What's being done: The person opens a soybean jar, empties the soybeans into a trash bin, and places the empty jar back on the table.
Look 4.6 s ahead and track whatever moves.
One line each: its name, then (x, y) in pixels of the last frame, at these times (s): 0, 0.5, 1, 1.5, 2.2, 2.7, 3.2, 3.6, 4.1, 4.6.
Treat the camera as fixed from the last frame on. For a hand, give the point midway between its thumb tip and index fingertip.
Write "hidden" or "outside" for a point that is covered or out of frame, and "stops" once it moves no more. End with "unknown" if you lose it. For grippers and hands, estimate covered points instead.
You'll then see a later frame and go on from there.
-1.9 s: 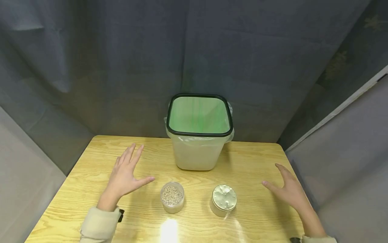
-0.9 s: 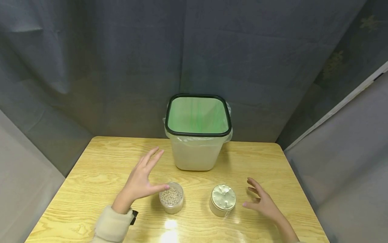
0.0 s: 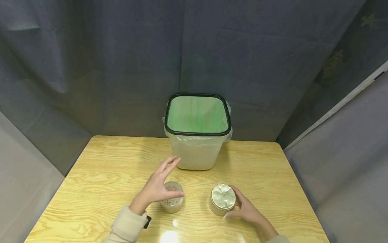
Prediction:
clear jar of soybeans: (221, 205) (222, 204) (222, 205) (228, 203) (235, 192) (234, 186) (234, 184) (233, 183) (232, 182) (233, 180)
gold metal jar lid: (223, 196) (223, 197) (223, 196) (230, 191) (233, 182) (230, 180) (228, 179) (226, 179) (224, 177) (224, 173)
left hand: (188, 175) (190, 178) (193, 180) (195, 181) (205, 180) (220, 178) (227, 175) (230, 177) (229, 175) (230, 173)
right hand: (232, 197) (227, 198) (227, 197) (233, 193) (238, 184) (236, 182) (236, 180) (235, 180) stops

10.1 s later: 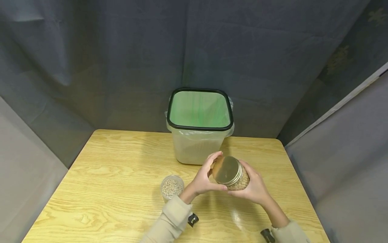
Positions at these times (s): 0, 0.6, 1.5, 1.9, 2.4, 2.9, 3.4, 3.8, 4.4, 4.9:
clear jar of soybeans: (236, 177) (236, 176) (236, 178) (236, 178) (235, 179) (237, 179) (235, 175) (236, 176) (238, 174) (248, 173)
gold metal jar lid: (227, 170) (226, 169) (225, 171) (227, 172) (225, 171) (227, 172) (225, 168) (226, 169) (221, 166) (216, 168)
right hand: (235, 174) (236, 173) (236, 175) (236, 176) (236, 176) (237, 177) (237, 173) (237, 174) (240, 174) (252, 173)

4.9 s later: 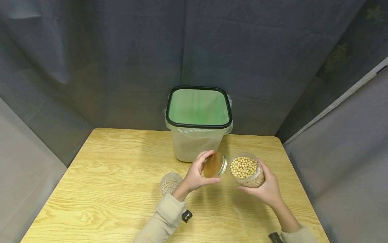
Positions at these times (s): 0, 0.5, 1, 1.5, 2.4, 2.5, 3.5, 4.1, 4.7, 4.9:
clear jar of soybeans: (247, 171) (256, 169) stops
gold metal jar lid: (215, 165) (219, 177) (222, 187) (221, 190) (219, 195) stops
left hand: (221, 163) (226, 175) (229, 185) (227, 186) (225, 190) (225, 191) (226, 178) (225, 169) (221, 158) (216, 155)
right hand: (250, 171) (260, 169) stops

